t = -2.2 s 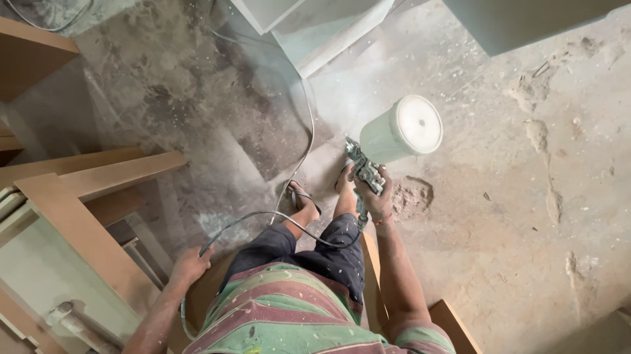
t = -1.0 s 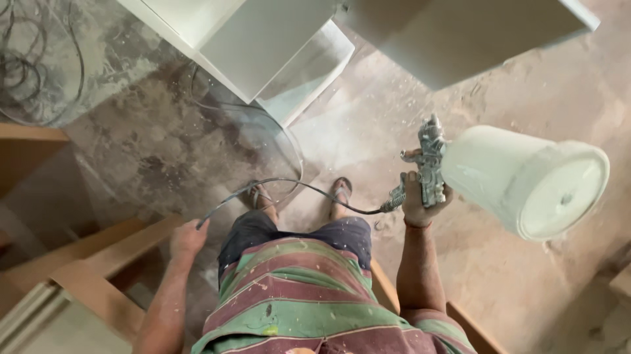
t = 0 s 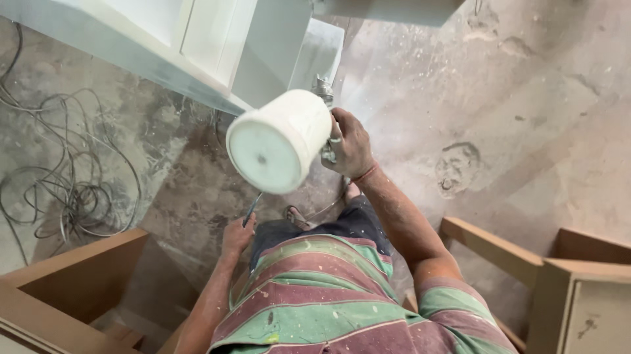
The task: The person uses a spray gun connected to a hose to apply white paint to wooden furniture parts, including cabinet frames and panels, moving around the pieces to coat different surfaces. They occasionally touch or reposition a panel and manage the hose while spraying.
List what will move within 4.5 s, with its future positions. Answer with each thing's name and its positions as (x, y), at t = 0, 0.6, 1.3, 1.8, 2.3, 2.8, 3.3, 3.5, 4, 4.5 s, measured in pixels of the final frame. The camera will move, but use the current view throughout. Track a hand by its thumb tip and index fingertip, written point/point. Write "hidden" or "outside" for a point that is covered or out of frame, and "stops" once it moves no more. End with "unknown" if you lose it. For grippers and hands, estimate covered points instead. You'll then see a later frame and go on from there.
spray gun with white paint cup: (301, 133) (267, 168) (288, 113) (294, 155) (418, 115) (411, 94) (500, 120) (448, 85) (434, 81) (512, 137)
dark air hose: (252, 206) (221, 218) (266, 187) (231, 208) (291, 190) (300, 186) (311, 164) (303, 175) (303, 179) (317, 170)
left hand: (255, 210)/(254, 219) (227, 219)/(228, 231) (231, 223)/(231, 235) (230, 226)/(231, 238) (248, 228)/(248, 239) (258, 225)/(258, 237) (255, 214)/(255, 226) (256, 218)/(257, 229) (255, 218)/(255, 228) (257, 210)/(256, 221)
right hand: (323, 147)/(327, 112) (277, 176)/(291, 151) (303, 146)/(307, 117) (308, 160)/(315, 138) (384, 141)/(391, 132) (385, 122)/(398, 106) (435, 132)/(453, 115) (406, 113)/(420, 104) (400, 117)/(410, 106) (438, 143)/(444, 129)

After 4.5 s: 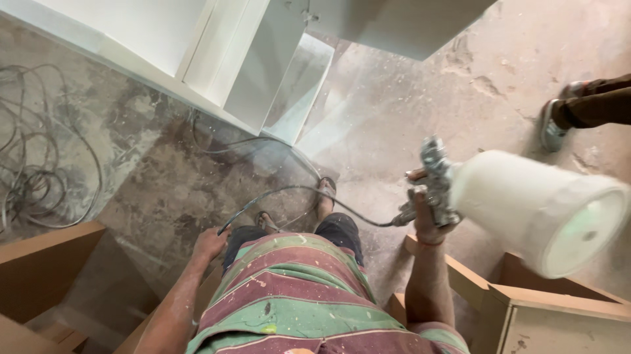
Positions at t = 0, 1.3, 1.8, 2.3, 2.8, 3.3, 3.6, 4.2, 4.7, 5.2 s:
spray gun with white paint cup: (478, 192) (475, 182) (441, 131) (411, 131) (469, 161) (421, 125) (481, 176) (424, 125) (516, 203) (435, 131)
dark air hose: (298, 187) (300, 195) (288, 186) (277, 197) (294, 182) (283, 194) (296, 186) (288, 195) (308, 179) (293, 197)
right hand: (416, 187)/(422, 175) (420, 192)/(442, 166) (396, 151)/(409, 149) (379, 155)/(390, 145) (413, 159)/(425, 155) (388, 151)/(401, 138) (450, 185)/(439, 167) (394, 150)/(411, 138) (455, 191)/(479, 181) (404, 153)/(415, 144)

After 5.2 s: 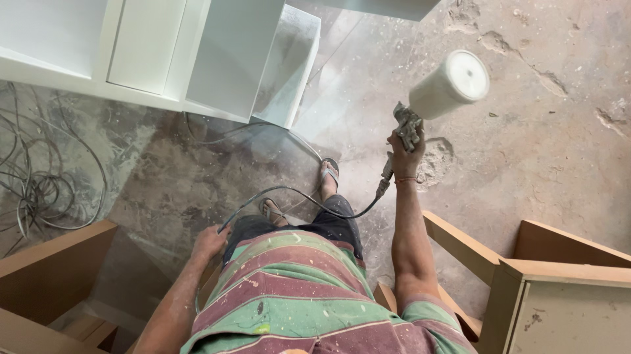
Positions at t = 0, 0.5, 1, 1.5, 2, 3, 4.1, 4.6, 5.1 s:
spray gun with white paint cup: (426, 104) (523, 188) (434, 109) (538, 193) (444, 113) (455, 110) (487, 137) (523, 145) (504, 138)
dark air hose: (284, 187) (302, 167) (288, 188) (309, 164) (293, 185) (299, 184) (307, 186) (315, 175) (314, 182)
left hand: (231, 221)/(230, 229) (229, 213)/(230, 223) (235, 221)/(234, 230) (235, 211)/(235, 221) (240, 215)/(237, 221) (243, 214)/(240, 221) (249, 214)/(244, 221) stops
right hand: (393, 132)/(404, 121) (447, 177)/(475, 168) (400, 137)/(412, 125) (463, 176)/(490, 167) (408, 139)/(420, 129) (419, 134)/(431, 124) (438, 156)/(450, 153) (460, 152)/(483, 144) (453, 155)/(466, 150)

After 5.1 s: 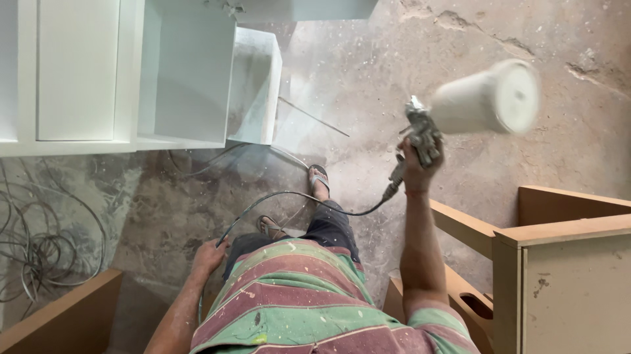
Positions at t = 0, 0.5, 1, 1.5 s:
spray gun with white paint cup: (449, 113) (488, 124) (341, 134) (131, 225)
dark air hose: (290, 192) (296, 183) (230, 225) (23, 347)
left hand: (229, 233)/(230, 241) (231, 229)/(232, 238) (163, 285)/(156, 282) outside
right hand: (406, 140)/(417, 132) (428, 138)/(442, 130) (322, 167)/(325, 154) (150, 266)/(151, 256)

